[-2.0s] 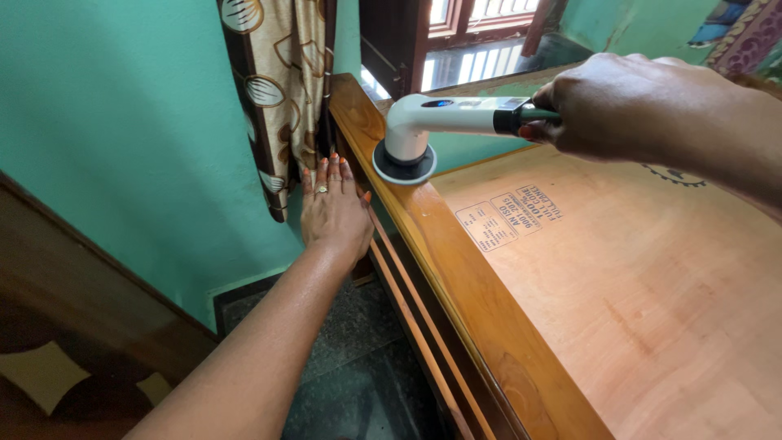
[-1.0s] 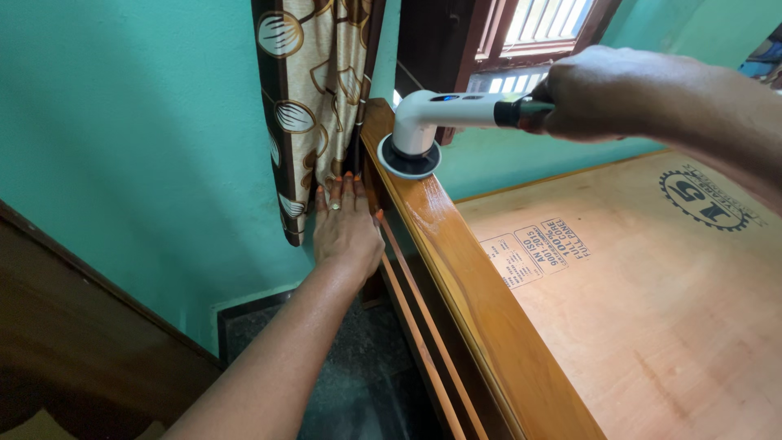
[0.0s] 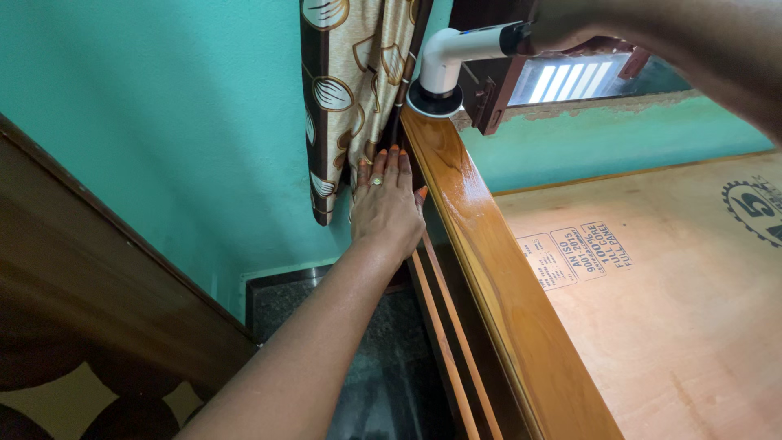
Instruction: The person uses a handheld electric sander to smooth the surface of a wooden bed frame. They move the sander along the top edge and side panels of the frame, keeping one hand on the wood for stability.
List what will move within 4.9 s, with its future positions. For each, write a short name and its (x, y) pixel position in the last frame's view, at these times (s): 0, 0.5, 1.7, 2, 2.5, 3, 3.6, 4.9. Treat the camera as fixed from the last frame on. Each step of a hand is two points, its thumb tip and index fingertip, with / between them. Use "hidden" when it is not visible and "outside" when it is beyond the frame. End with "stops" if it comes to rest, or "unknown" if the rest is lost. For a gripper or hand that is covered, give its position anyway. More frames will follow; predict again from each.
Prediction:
white handheld electric sander: (481, 44) (473, 34) (480, 55) (476, 43) (482, 44) (491, 59) (525, 83) (644, 202)
left hand: (421, 188)/(400, 151) (425, 183)/(403, 143) (422, 175)/(399, 130) (420, 173)/(395, 128) (420, 174)/(395, 129) (423, 180)/(398, 135) (429, 208)/(409, 157) (506, 281)/(480, 222)
right hand: (525, 51)/(545, 55) (502, 38)/(529, 43) (517, 67)/(549, 75) (516, 53)/(540, 61) (525, 44)/(556, 51) (532, 64)/(572, 70) (580, 90)/(624, 95) (735, 255)/(683, 188)

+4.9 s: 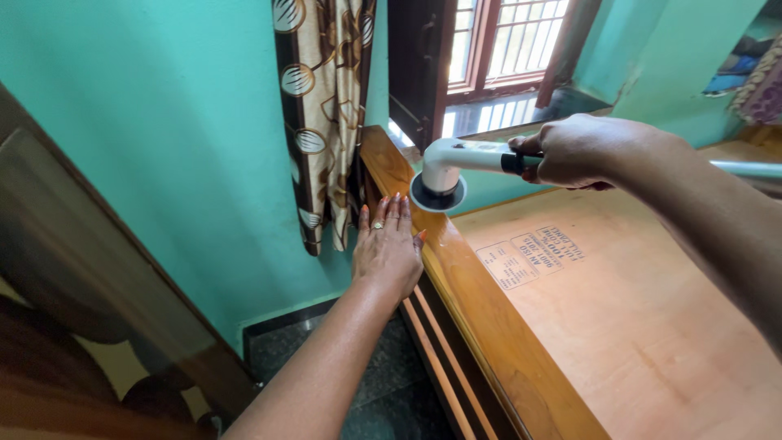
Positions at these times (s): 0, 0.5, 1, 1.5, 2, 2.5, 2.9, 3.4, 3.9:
white handheld electric sander: (484, 155) (496, 173) (523, 195) (579, 250) (641, 295) (670, 324) (690, 368) outside outside
left hand: (421, 232)/(401, 195) (422, 239)/(405, 203) (426, 268)/(404, 228) (465, 299)/(435, 254) (488, 352)/(455, 298) (497, 374)/(465, 315) (498, 403)/(469, 340) outside/(489, 398) outside
right hand: (534, 175)/(507, 144) (554, 200)/(526, 162) (597, 220)/(556, 179) (678, 283)/(613, 232) (773, 332)/(682, 271) outside/(716, 302) outside/(747, 349) outside outside

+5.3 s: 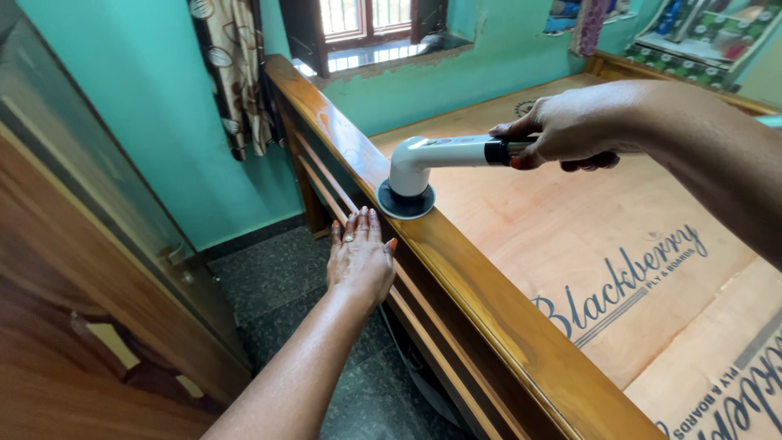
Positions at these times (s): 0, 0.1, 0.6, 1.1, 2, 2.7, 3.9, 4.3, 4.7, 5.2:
white handheld electric sander: (464, 152) (470, 161) (497, 175) (532, 205) (627, 264) (720, 350) outside outside outside outside
left hand: (389, 241)/(370, 210) (391, 245)/(372, 214) (407, 263)/(391, 228) (426, 276)/(406, 240) (473, 338)/(446, 296) (486, 374)/(461, 323) outside/(517, 386) outside/(548, 416) outside outside
right hand: (518, 165)/(498, 135) (517, 178)/(500, 148) (557, 195)/(542, 162) (599, 227)/(569, 190) (732, 294)/(685, 242) outside outside outside outside unknown

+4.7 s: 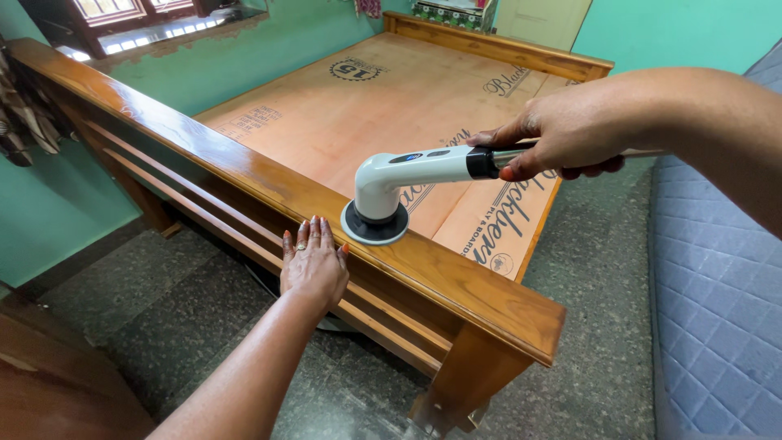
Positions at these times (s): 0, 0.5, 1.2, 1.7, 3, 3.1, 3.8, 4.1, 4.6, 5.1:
white handheld electric sander: (442, 165) (480, 182) (544, 213) (589, 224) (640, 275) (628, 267) (610, 265) (619, 267) (631, 272) (649, 275)
left hand: (342, 247)/(320, 217) (363, 262)/(340, 230) (400, 269)/(379, 234) (417, 269)/(396, 234) (429, 277)/(408, 241) (423, 276)/(400, 241) (405, 275)/(380, 243) stops
right hand: (506, 177)/(476, 146) (554, 198)/(520, 168) (621, 242)/(583, 193) (681, 266)/(635, 216) (769, 343)/(707, 273) (759, 333)/(697, 264) (749, 321)/(680, 257) (753, 329)/(689, 262) (778, 335)/(699, 259) outside/(721, 265)

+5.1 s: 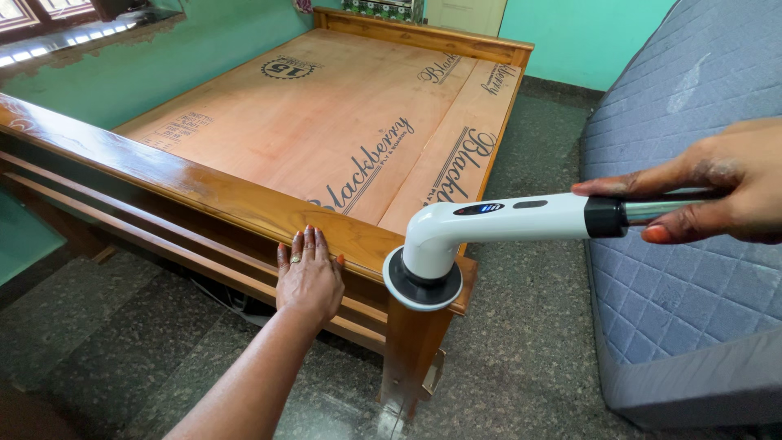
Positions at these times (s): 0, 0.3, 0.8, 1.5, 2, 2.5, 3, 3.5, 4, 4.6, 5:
white handheld electric sander: (539, 218) (547, 218) (555, 218) (476, 192) (444, 174) (395, 161) (363, 151) (332, 142) (306, 132) (281, 123) (264, 118)
left hand: (339, 255)/(314, 227) (337, 256)/(312, 229) (335, 257)/(311, 229) (305, 268)/(278, 238) unknown
right hand: (640, 244)/(593, 200) (654, 238)/(599, 200) (659, 241)/(609, 200) (564, 216)/(525, 176) (525, 191)/(490, 156) (465, 163)/(436, 133) (429, 153)/(402, 125) (394, 140)/(369, 118) (365, 134)/(343, 110) (338, 122)/(319, 101) (320, 117)/(299, 96)

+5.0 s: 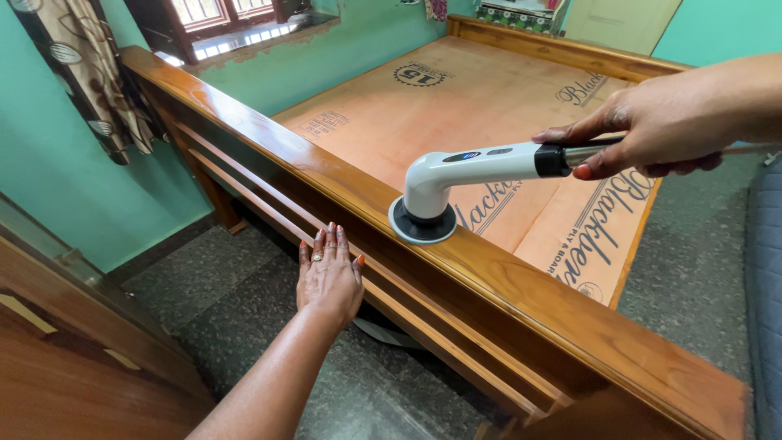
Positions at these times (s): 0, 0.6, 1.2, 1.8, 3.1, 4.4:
white handheld electric sander: (506, 163) (477, 131) (435, 103) (383, 87) (296, 57) (193, 32)
left hand: (356, 259)/(336, 227) (340, 230)/(317, 202) (330, 218)/(305, 194) (300, 221)/(271, 200) (222, 196)/(193, 177) (207, 57)/(205, 75)
right hand: (588, 176)/(549, 144) (551, 136)/(520, 110) (493, 101)/(472, 84) (432, 85)/(414, 71) (333, 58)/(324, 42) (235, 56)/(254, 54)

